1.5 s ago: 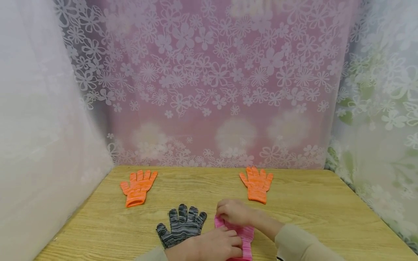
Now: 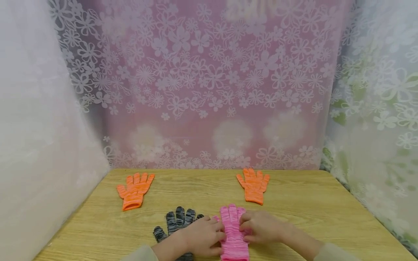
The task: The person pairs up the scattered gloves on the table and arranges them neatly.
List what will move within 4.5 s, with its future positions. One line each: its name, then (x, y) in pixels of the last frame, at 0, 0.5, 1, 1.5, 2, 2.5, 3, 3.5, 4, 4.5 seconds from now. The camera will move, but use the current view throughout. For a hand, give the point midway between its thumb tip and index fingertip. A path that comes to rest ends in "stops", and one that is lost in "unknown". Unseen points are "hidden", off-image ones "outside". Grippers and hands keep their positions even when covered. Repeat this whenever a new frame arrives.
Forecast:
left hand: (228, 245) (230, 246) (232, 251) (228, 244) (227, 245) (227, 246) (227, 245) (244, 258) outside outside
right hand: (246, 235) (247, 234) (245, 247) (235, 260) (234, 259) outside (241, 260) (249, 215) (245, 210) (242, 208)

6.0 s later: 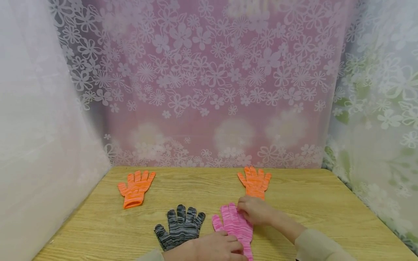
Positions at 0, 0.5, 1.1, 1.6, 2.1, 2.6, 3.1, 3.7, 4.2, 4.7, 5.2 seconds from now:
right hand: (245, 211) (252, 211) (252, 210) (253, 218) (249, 212) (236, 204) (234, 205) (233, 203) (235, 208) (234, 208) (227, 206)

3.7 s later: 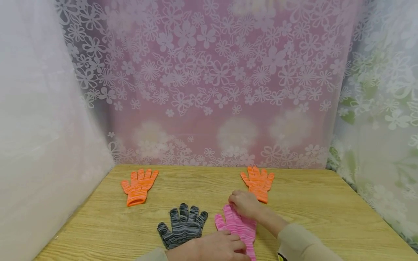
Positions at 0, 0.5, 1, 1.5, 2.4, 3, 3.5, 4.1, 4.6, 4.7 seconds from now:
right hand: (236, 203) (238, 208) (237, 208) (230, 206) (228, 205) (230, 214) (237, 206) (237, 222) (237, 217) (239, 214)

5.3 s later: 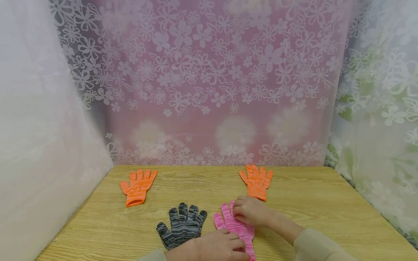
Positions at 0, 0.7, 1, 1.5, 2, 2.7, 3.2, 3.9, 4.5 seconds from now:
right hand: (238, 216) (247, 204) (246, 204) (246, 204) (249, 205) (246, 203) (246, 204) (246, 209) (254, 210)

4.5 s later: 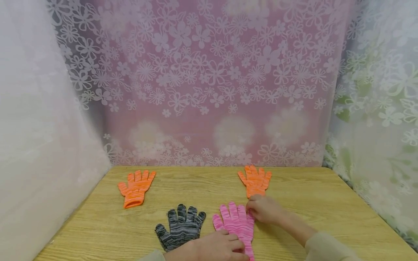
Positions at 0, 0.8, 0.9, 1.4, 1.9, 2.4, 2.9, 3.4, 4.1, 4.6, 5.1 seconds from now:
right hand: (253, 210) (253, 210) (254, 209) (254, 217) (253, 216) (252, 218) (251, 217) (256, 192) (258, 193) (260, 197) (270, 186)

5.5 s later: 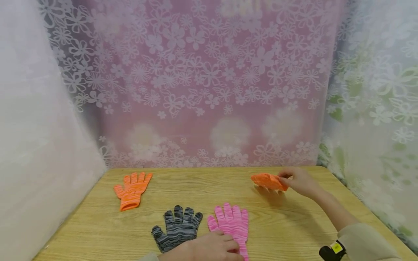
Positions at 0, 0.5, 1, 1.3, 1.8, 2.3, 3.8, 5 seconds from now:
orange knit glove: (270, 182) (279, 207) (280, 224) (281, 228) stops
left hand: outside outside outside outside outside (232, 228) (137, 201) unknown
right hand: (280, 179) (290, 210) (289, 240) (286, 248) stops

